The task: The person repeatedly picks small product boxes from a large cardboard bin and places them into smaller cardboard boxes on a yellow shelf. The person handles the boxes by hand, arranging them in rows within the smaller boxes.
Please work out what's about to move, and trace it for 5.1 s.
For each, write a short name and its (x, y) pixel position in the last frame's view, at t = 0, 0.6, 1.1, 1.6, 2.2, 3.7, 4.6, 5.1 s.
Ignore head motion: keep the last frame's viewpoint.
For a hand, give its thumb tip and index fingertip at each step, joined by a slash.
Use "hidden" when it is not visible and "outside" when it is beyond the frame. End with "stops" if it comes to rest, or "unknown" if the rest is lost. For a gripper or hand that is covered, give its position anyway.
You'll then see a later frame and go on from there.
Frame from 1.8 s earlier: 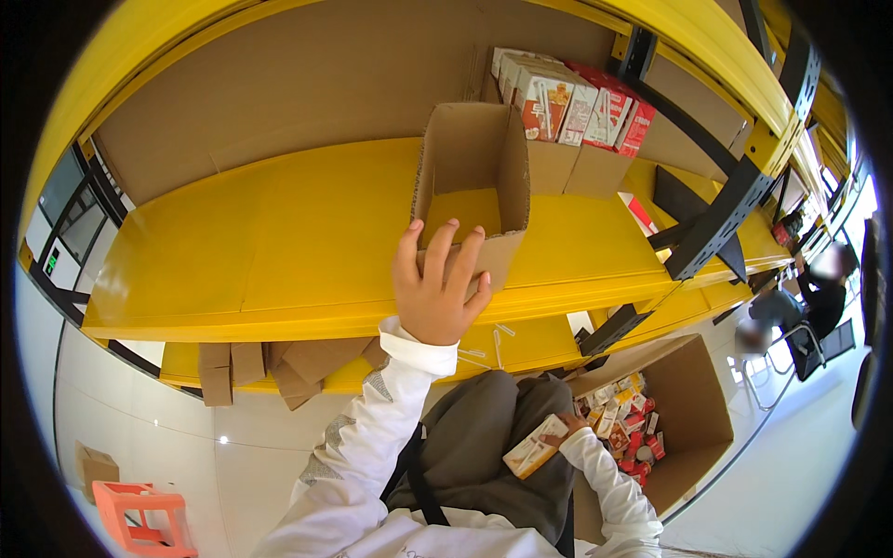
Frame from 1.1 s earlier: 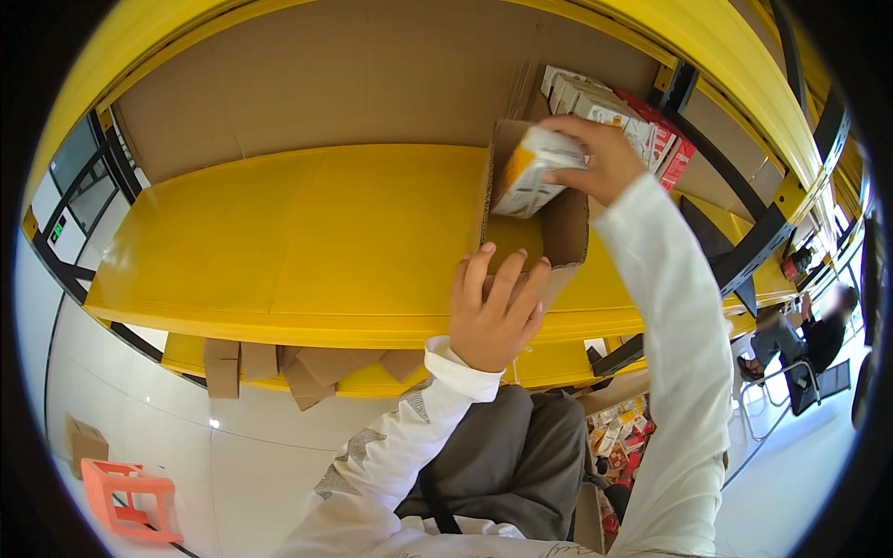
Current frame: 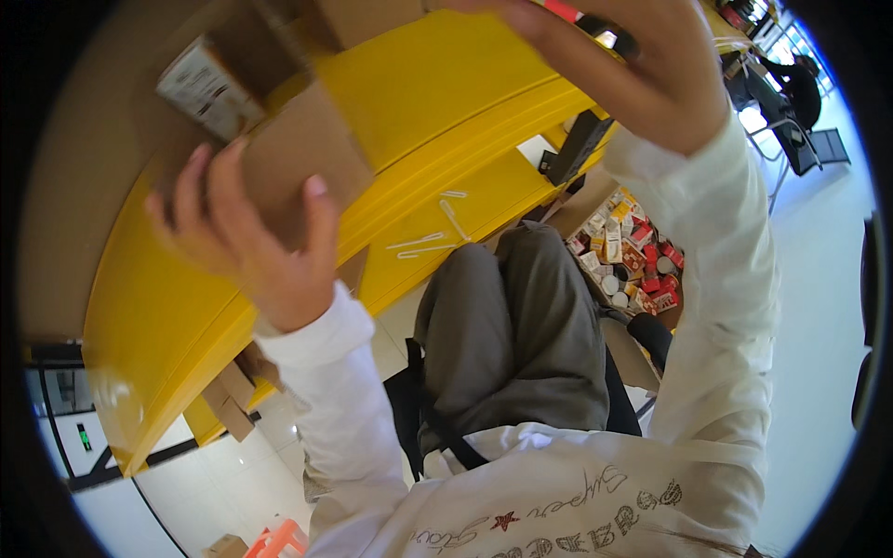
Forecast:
white and yellow milk carton: hidden (583, 233) (591, 228) (627, 216) (571, 201) (221, 83) (279, 46) (279, 46)
left hand: (306, 175)/(246, 138) (253, 205)/(159, 195) (219, 220)/(141, 212) (289, 178)/(208, 159) (311, 179)/(258, 148) (330, 180)/(280, 143) (323, 185)/(270, 141) (324, 191)/(269, 148)
right hand: (527, 28)/(468, 6) (592, 245)/(595, 255) (595, 224)/(586, 238) (645, 221)/(649, 218) (628, 182)/(597, 169) (247, 111)/(218, 43) (292, 23)/(274, 1) (284, 12)/outside

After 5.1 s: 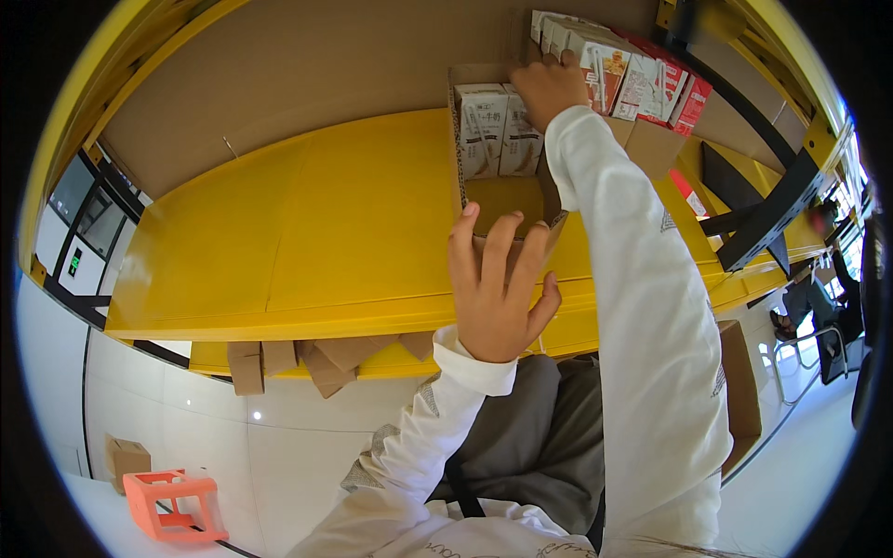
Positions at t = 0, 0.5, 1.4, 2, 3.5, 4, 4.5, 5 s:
white and yellow milk carton: (522, 135) (545, 117) stops
white and yellow milk carton: (615, 411) (615, 411) (615, 411) (603, 417) (482, 153) (478, 153) (494, 150) (494, 150)
left hand: (541, 273)/(539, 230) (546, 256)/(534, 209) (498, 230)/(467, 198) (456, 211)/(428, 177) (538, 258)/(536, 222) (538, 259)/(534, 222) (549, 260)/(522, 208) (509, 230)/(473, 191)
right hand: (534, 109)/(521, 80) (562, 137)/(554, 99) (605, 431)/(617, 423) (594, 417)/(586, 425) (480, 163)/(489, 110) (490, 144)/(495, 87) (648, 202)/(637, 164) (675, 382)/(670, 385)

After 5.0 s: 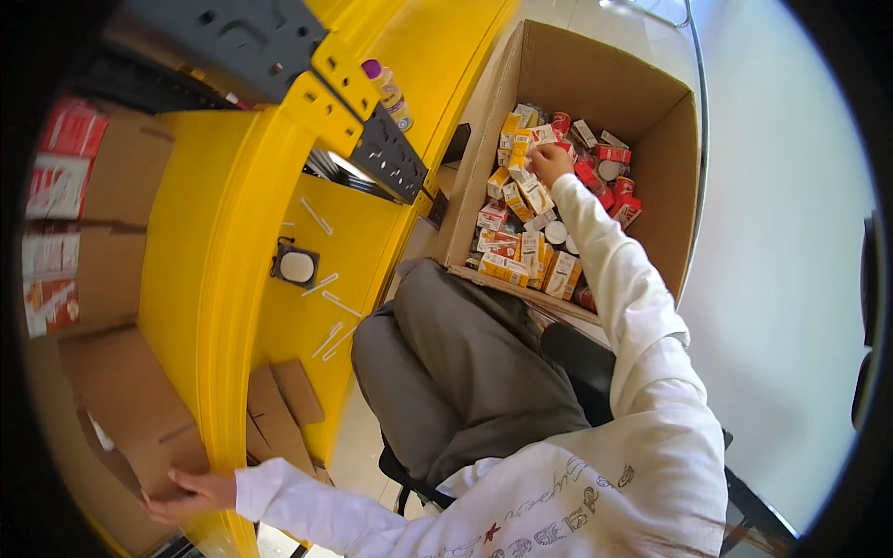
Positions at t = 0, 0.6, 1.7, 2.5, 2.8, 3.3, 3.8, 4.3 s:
white and yellow milk carton: (519, 151) (522, 154) (471, 195) (112, 354) (118, 371) (109, 385) stops
flat cardboard sheet: (299, 391) (299, 391) (299, 391) (299, 391) (299, 391) (299, 391) (299, 391) (330, 399)
right hand: (529, 152)/(530, 157) (501, 168)/(527, 164) (572, 264)/(583, 54) (93, 359)/(76, 365) (91, 375)/(84, 381) (252, 285)/(228, 299) (324, 432)/(321, 432) (333, 420)/(334, 421)

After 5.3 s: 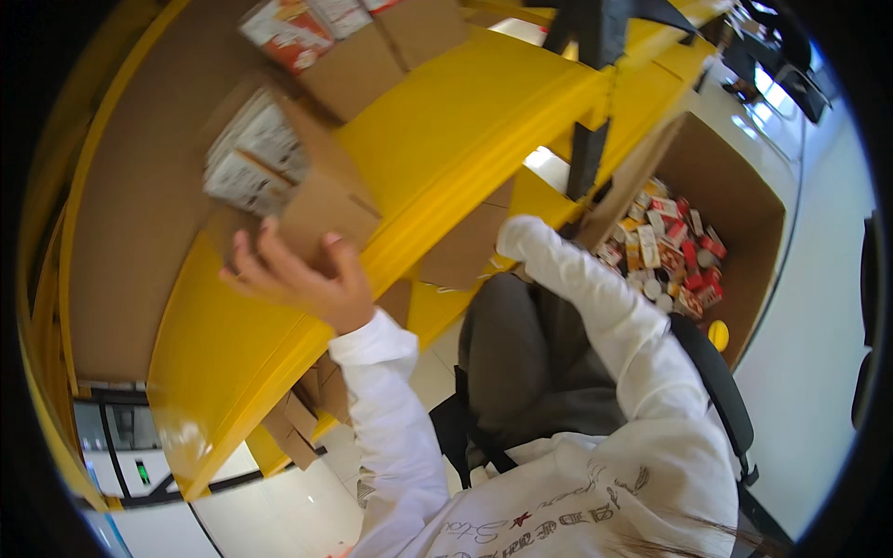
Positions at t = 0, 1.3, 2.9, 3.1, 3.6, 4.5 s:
flat cardboard sheet: (467, 240) (488, 240) stops
white and yellow milk carton: hidden (640, 247) (459, 182) (454, 231) (481, 189) (242, 200)
left hand: (329, 229)/(272, 214) (290, 233)/(232, 231) (344, 228)/(302, 207) (344, 228)/(304, 206) (348, 225)/(310, 201) (352, 226)/(308, 200)
right hand: (518, 251)/(515, 252) (615, 262)/(633, 252) (529, 197)/(451, 204) (493, 227)/(435, 250) (504, 195)/(438, 147) (281, 189)/(252, 159)

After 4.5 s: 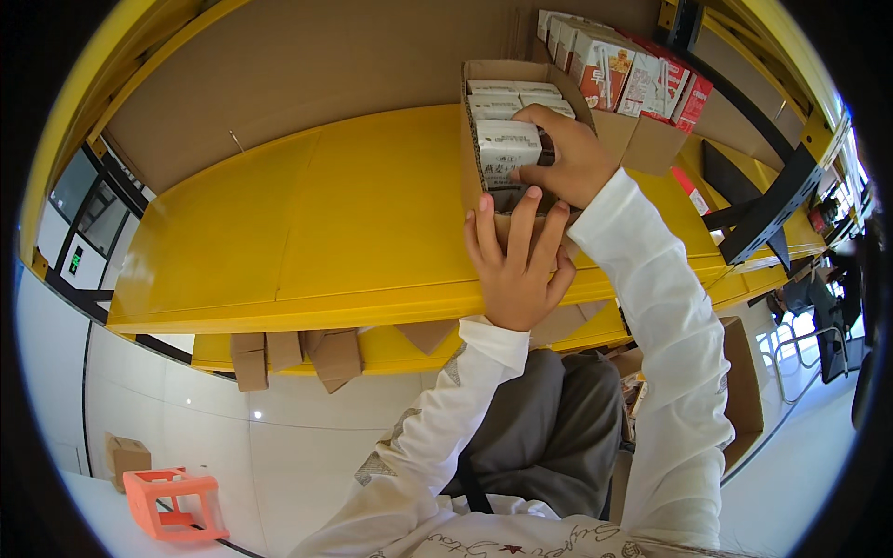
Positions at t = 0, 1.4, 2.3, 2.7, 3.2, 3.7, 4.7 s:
flat cardboard sheet: (561, 324) (550, 306) (546, 297) (556, 306) stops
white and yellow milk carton: (649, 399) (649, 399) (649, 399) (649, 399) (649, 399) (639, 396) (724, 320)
left hand: (556, 250)/(556, 207) (559, 242)/(526, 191) stops
right hand: (519, 172)/(514, 127) (534, 328)/(558, 305) (533, 331)/(538, 312) (610, 358)/(603, 350) (627, 423)/(632, 429) (614, 401)/(619, 412) (763, 311)/(726, 273)

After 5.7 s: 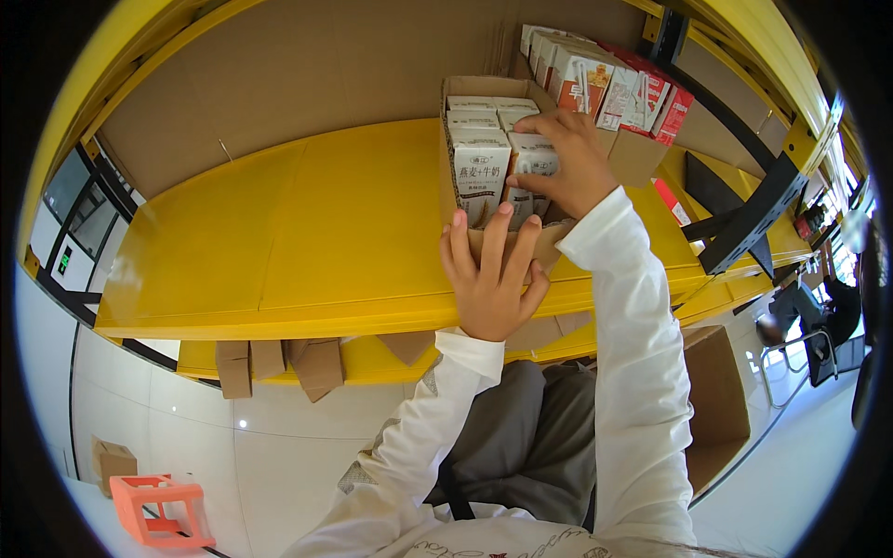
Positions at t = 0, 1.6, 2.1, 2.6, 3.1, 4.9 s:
white and yellow milk carton: (599, 439) (599, 439) (602, 433) (659, 404) (688, 352) (530, 190)
left hand: (528, 263)/(529, 224) (444, 217)/(432, 180) (450, 217)/(429, 183) (489, 230)/(465, 199) (527, 256)/(508, 212) (535, 263)/(530, 224)
right hand: (521, 179)/(526, 131) (597, 456)/(592, 462) (554, 438)/(566, 438) (660, 416)/(635, 404) (682, 371)/(684, 329) (505, 180)/(541, 163)

